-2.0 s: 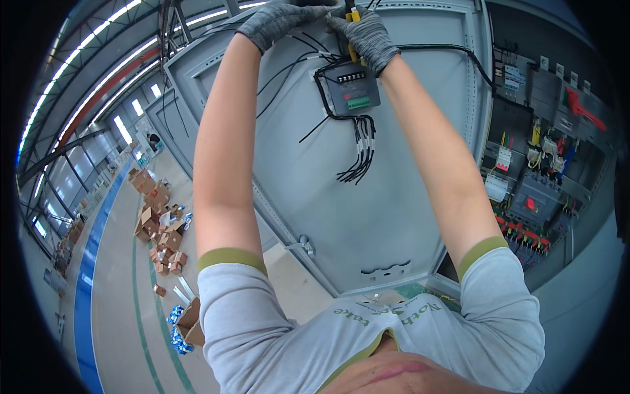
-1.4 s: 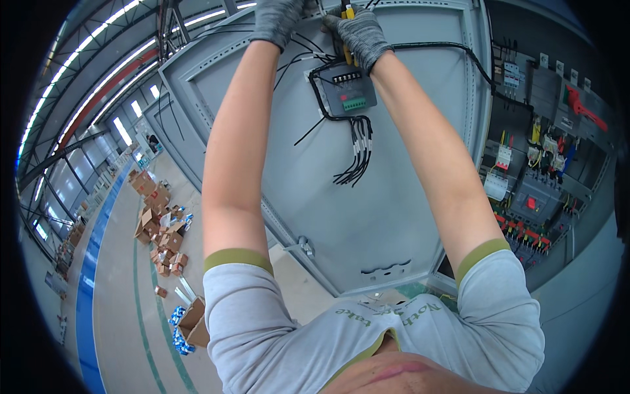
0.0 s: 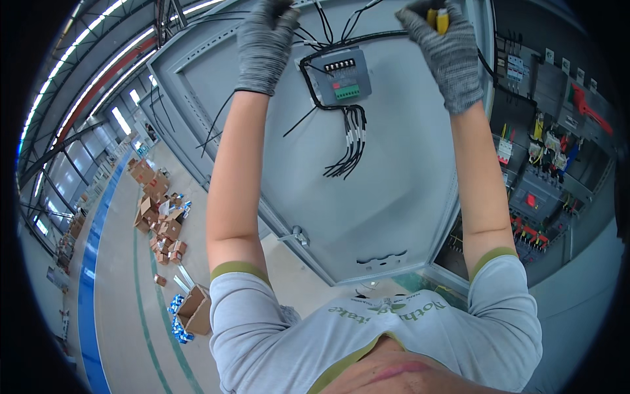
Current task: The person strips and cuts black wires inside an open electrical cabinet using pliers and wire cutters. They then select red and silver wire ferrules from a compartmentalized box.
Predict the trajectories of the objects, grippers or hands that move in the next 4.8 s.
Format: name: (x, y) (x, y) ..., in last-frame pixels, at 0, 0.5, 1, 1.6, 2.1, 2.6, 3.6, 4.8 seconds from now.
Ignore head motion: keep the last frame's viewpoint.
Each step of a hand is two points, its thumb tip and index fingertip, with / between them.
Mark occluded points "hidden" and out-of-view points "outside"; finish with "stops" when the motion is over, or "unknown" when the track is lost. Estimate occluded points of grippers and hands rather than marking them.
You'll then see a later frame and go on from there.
yellow-handled pliers: (439, 18) outside outside outside outside outside outside outside
bunch of black wires with white labels: (323, 30) (341, 17) (338, 11) (338, 12) (335, 13) (338, 13) (337, 12) (333, 10)
left hand: (295, 15)/(291, 5) (333, 6)/outside outside outside outside outside outside outside
right hand: (402, 14)/(408, 4) outside outside (365, 5)/(380, 14) (350, 3)/(382, 15) outside outside/(357, 6) outside

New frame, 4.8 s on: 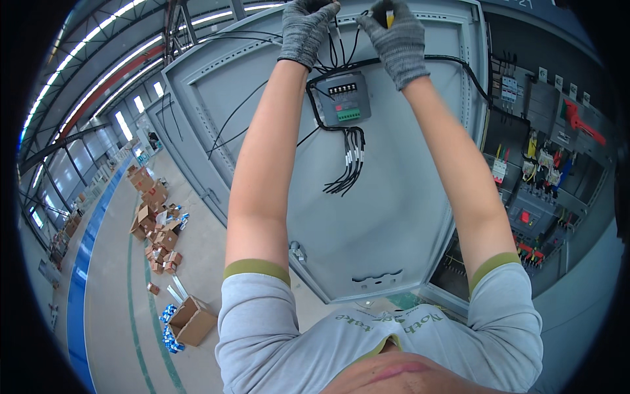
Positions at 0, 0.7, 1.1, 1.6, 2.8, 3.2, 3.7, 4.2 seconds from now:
yellow-handled pliers: (388, 16) (377, 13) outside outside (374, 2) (455, 123) (403, 292) (399, 294)
bunch of black wires with white labels: (337, 35) (334, 38) (340, 35) (343, 31) (342, 34) (324, 39) (326, 44) (314, 53)
left hand: (336, 6)/(331, 3) (338, 8)/(337, 0) (343, 3)/outside (347, 4)/outside (348, 6)/(344, 0) (312, 14)/outside (312, 126)/(303, 109) (284, 45)/(283, 39)
right hand: (357, 13)/(374, 7) outside outside outside (377, 8)/(374, 1) (430, 121)/(431, 126) (399, 310)/(392, 302) (398, 309)/(395, 308)

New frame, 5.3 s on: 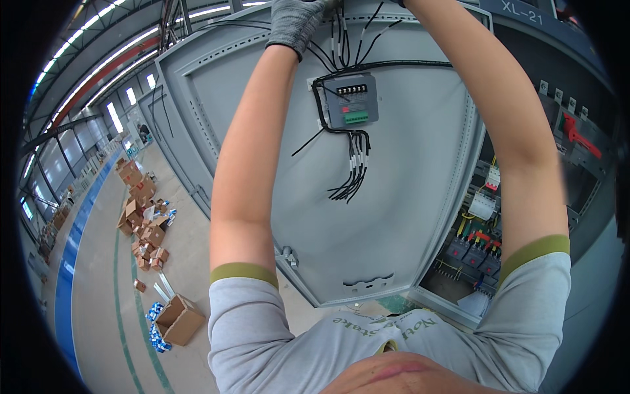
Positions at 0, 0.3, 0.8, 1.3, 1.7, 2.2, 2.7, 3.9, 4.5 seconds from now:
yellow-handled pliers: hidden hidden hidden hidden hidden outside (402, 7) outside outside
right hand: outside outside outside outside outside outside (400, 29)/(403, 24) outside outside

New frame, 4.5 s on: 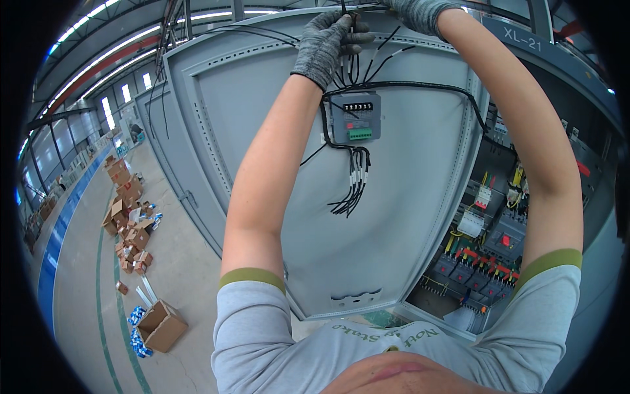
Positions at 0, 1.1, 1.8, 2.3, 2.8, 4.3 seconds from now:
yellow-handled pliers: (382, 6) (372, 6) (372, 7) (371, 6) (372, 4) outside
left hand: (350, 17)/(355, 15) (349, 18)/(356, 18) (347, 17)/(355, 17) (347, 17)/(354, 17) (345, 16)/(351, 17) (306, 30)/(299, 16)
right hand: (401, 9)/(392, 5) (387, 9)/(384, 8) (399, 8)/(386, 2) (398, 9)/(386, 3) (400, 7)/(393, 4) outside

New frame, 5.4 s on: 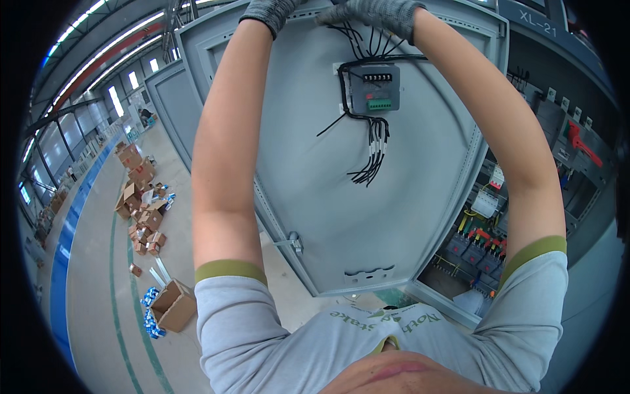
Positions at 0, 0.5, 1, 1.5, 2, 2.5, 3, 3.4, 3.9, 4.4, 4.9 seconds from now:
yellow-handled pliers: hidden (346, 1) (383, 7) (387, 6) (393, 4) (404, 2) (402, 7) (400, 12) (397, 19) (358, 7) (363, 1)
left hand: outside outside outside (352, 1)/outside (359, 1)/outside outside outside outside outside outside outside
right hand: (327, 13)/outside outside outside outside outside outside outside outside outside/(374, 5) outside outside/(366, 5)

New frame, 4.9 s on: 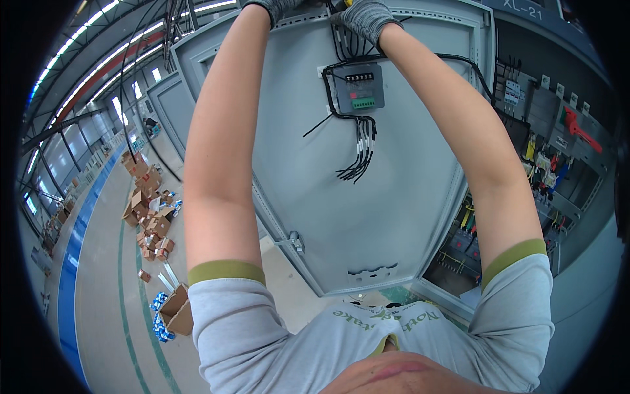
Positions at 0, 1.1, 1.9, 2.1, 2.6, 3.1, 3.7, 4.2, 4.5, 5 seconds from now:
yellow-handled pliers: (343, 5) (356, 14) (345, 7) (342, 4) (371, 28) (379, 21) (367, 25) (372, 22) hidden hidden
right hand: (338, 4)/(346, 9) (340, 17)/(350, 16) (325, 13)/(341, 1) (326, 3)/outside outside (334, 1)/outside outside (313, 5)/outside outside outside

